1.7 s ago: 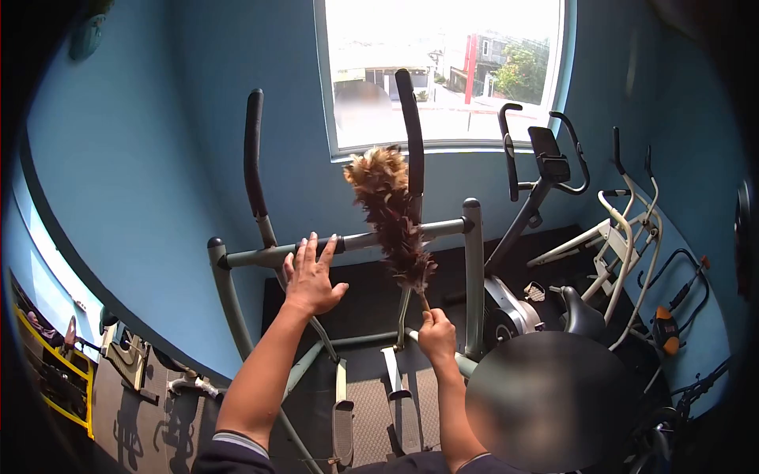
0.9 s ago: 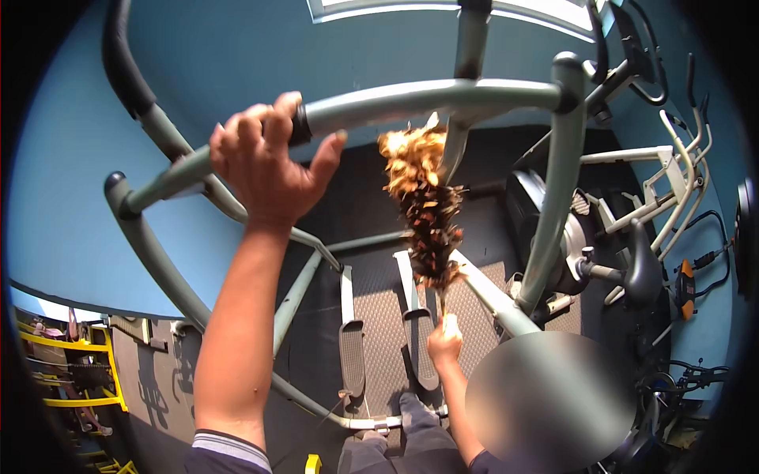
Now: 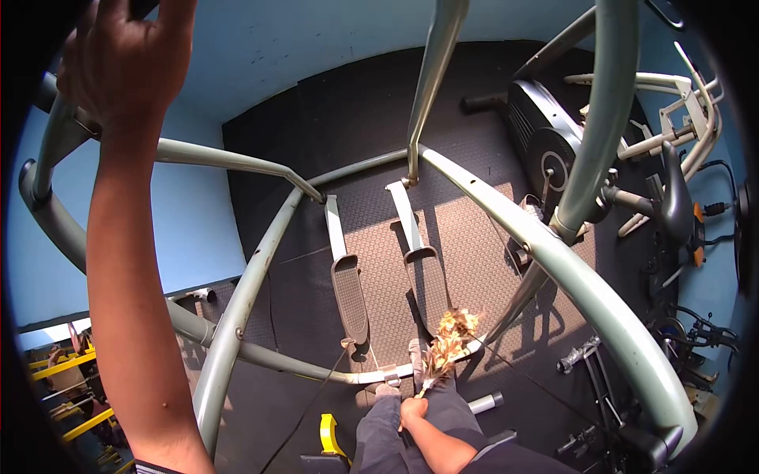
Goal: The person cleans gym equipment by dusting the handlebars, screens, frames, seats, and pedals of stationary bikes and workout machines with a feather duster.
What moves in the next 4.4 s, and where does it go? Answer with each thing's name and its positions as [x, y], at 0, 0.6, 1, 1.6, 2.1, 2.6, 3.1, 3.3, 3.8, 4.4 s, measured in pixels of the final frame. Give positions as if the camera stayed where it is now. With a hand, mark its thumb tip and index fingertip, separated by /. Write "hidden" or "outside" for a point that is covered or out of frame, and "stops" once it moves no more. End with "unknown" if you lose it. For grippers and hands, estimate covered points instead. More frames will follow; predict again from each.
brown feather duster: [446, 347] [377, 371] [501, 448] [545, 361] [578, 319] [686, 173] [629, 222] [685, 122] [658, 188] [644, 186]
left hand: outside [242, 252]/[160, 77] outside/[372, 397] unknown
right hand: [413, 398]/[414, 400] [386, 410]/[390, 406] outside [529, 397]/[524, 397] [585, 364]/[578, 364] [680, 275]/[674, 272] [647, 285]/[643, 281] [680, 235]/[674, 229] [664, 261]/[662, 253] [659, 259]/[658, 250]

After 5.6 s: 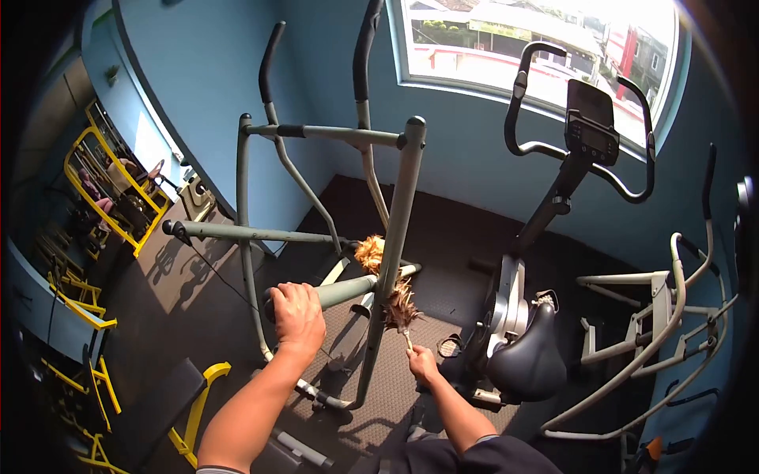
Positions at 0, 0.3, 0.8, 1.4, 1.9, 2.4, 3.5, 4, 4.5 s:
brown feather duster: [393, 293] [419, 280] [434, 290] [409, 300] [363, 314] [353, 390] [366, 434] [414, 409] [535, 384]
left hand: [311, 308]/[299, 286] [340, 292]/[336, 282] [342, 305]/[343, 279] [372, 321]/[359, 288] [280, 365]/[264, 319] [273, 400]/[248, 348] [304, 442]/[293, 419] [358, 452]/[358, 430] [456, 458]/[455, 433]
right hand: [408, 348]/[410, 346] [418, 327]/[417, 327] [426, 314]/[425, 318] [412, 384]/[411, 379] [380, 388]/[380, 388] [390, 444]/[392, 442] [382, 449]/[391, 449] outside/[457, 469] [550, 462]/[552, 455]

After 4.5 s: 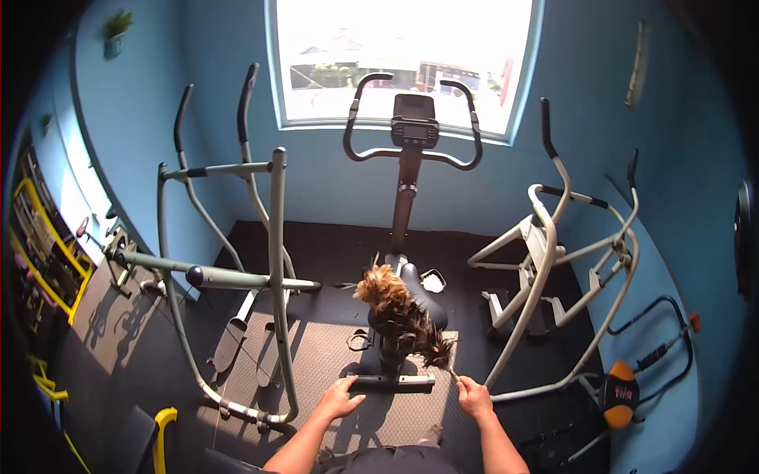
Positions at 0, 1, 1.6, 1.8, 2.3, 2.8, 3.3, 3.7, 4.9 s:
brown feather duster: [407, 318] [416, 265] [379, 301] [396, 281] [388, 289] [395, 263] [396, 258] [387, 270] [367, 345]
left hand: [364, 398]/[356, 376] [422, 305]/[397, 290] [410, 283]/[390, 287] [402, 272]/[386, 284] [396, 267]/[382, 280] [396, 266]/[382, 280] [395, 266]/[378, 276] [395, 272]/[375, 281] [344, 261]/[338, 264]
right hand: [460, 384]/[461, 379] [472, 297]/[470, 298] [436, 286]/[436, 288] [432, 277]/[433, 278] [426, 268]/[430, 268] [431, 256]/[436, 257] [430, 252]/[434, 254] [423, 248]/[424, 249] [375, 309]/[376, 316]

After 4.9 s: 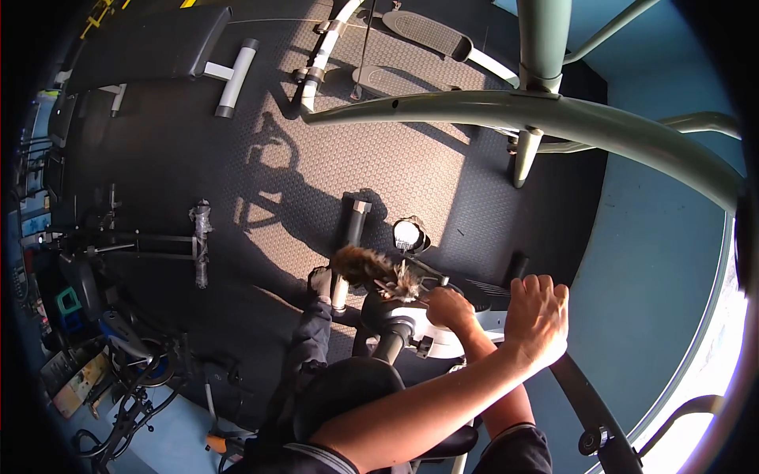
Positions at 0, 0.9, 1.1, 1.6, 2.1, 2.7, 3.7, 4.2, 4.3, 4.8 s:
brown feather duster: [379, 274] [514, 269] [462, 270] [538, 306] [507, 268] [463, 378] [488, 385] [505, 370] [505, 367] [499, 370]
left hand: [553, 317]/[551, 296] [544, 333]/[539, 301] [516, 353]/[509, 323] [518, 338]/[511, 308] [530, 335]/[521, 304] [546, 377]/[551, 335] [484, 445]/[508, 433] [481, 436]/[501, 428] [486, 437]/[505, 428] [498, 432]/[518, 419]
right hand: [441, 308]/[431, 302] [532, 324]/[530, 321] [500, 308]/[501, 308] [545, 331]/[544, 332] [524, 330]/[527, 328] [398, 426]/[408, 420] [463, 382]/[462, 378] [486, 368]/[489, 367] [484, 361]/[486, 362] [476, 370]/[482, 367]

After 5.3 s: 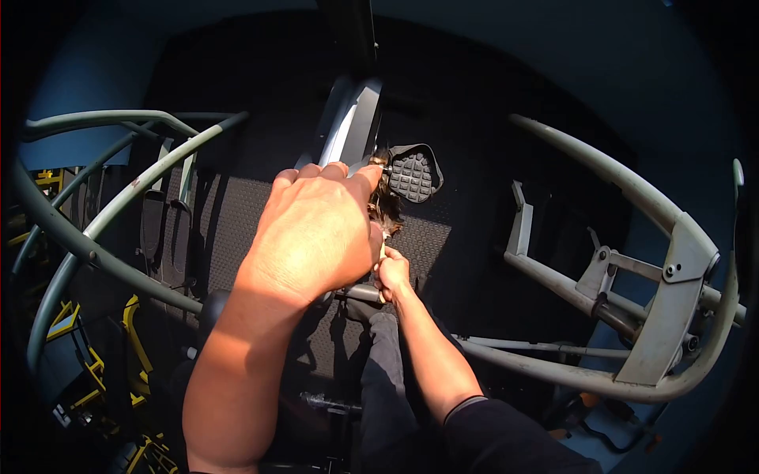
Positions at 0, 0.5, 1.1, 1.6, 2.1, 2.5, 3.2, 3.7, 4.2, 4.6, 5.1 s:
brown feather duster: [385, 207] [363, 273] [365, 238] [372, 261] [323, 358] [364, 378] [456, 334] [358, 35] [449, 55] outside hidden
left hand: [361, 225]/[359, 170] [385, 241]/[385, 184] [382, 240]/[390, 188] [384, 239]/[396, 188] [379, 237]/[385, 181] [372, 230]/[380, 174] outside [204, 421]/[130, 338] [274, 299]/[242, 251] [288, 299]/[251, 244] [267, 323]/[249, 270]
right hand: [383, 256]/[379, 243] [353, 343]/[349, 330] [341, 338]/[341, 322] [356, 339]/[355, 328] [368, 396]/[363, 383] [450, 432]/[444, 421] [497, 451]/[504, 431] [507, 246]/[501, 213] [522, 144]/[512, 134] [608, 277]/[611, 259] unknown

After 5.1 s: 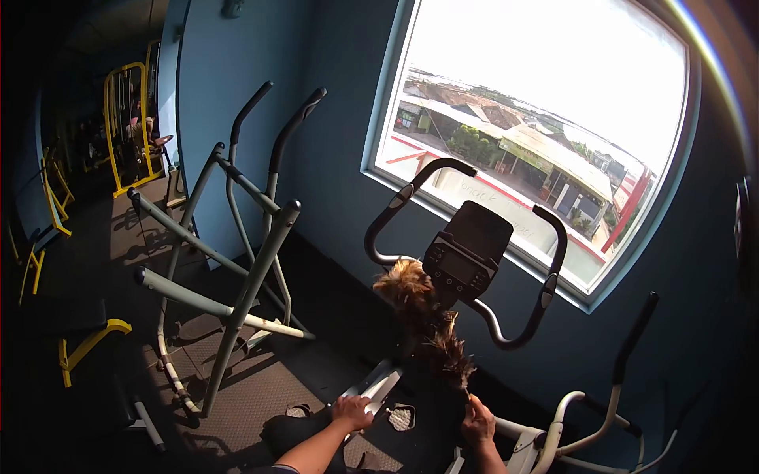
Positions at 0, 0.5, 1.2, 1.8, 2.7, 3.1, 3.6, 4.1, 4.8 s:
brown feather duster: [428, 324] [496, 254] [448, 203] [413, 296] [458, 355] [503, 360] [566, 254] [447, 393] [474, 422]
left hand: [370, 414]/[368, 402] [372, 414]/[374, 399] [344, 411]/[340, 394] [320, 415]/[314, 402] [400, 424]/[403, 411] [377, 433]/[379, 420] [382, 424]/[382, 412] [353, 435]/[354, 423] [380, 470]/[384, 459]
right hand: [469, 408]/[472, 397] [510, 355]/[507, 348] [442, 284]/[438, 292] [393, 375]/[392, 373] [428, 437]/[428, 434] [480, 446]/[482, 442] [544, 341]/[540, 340] [439, 457]/[434, 457] outside

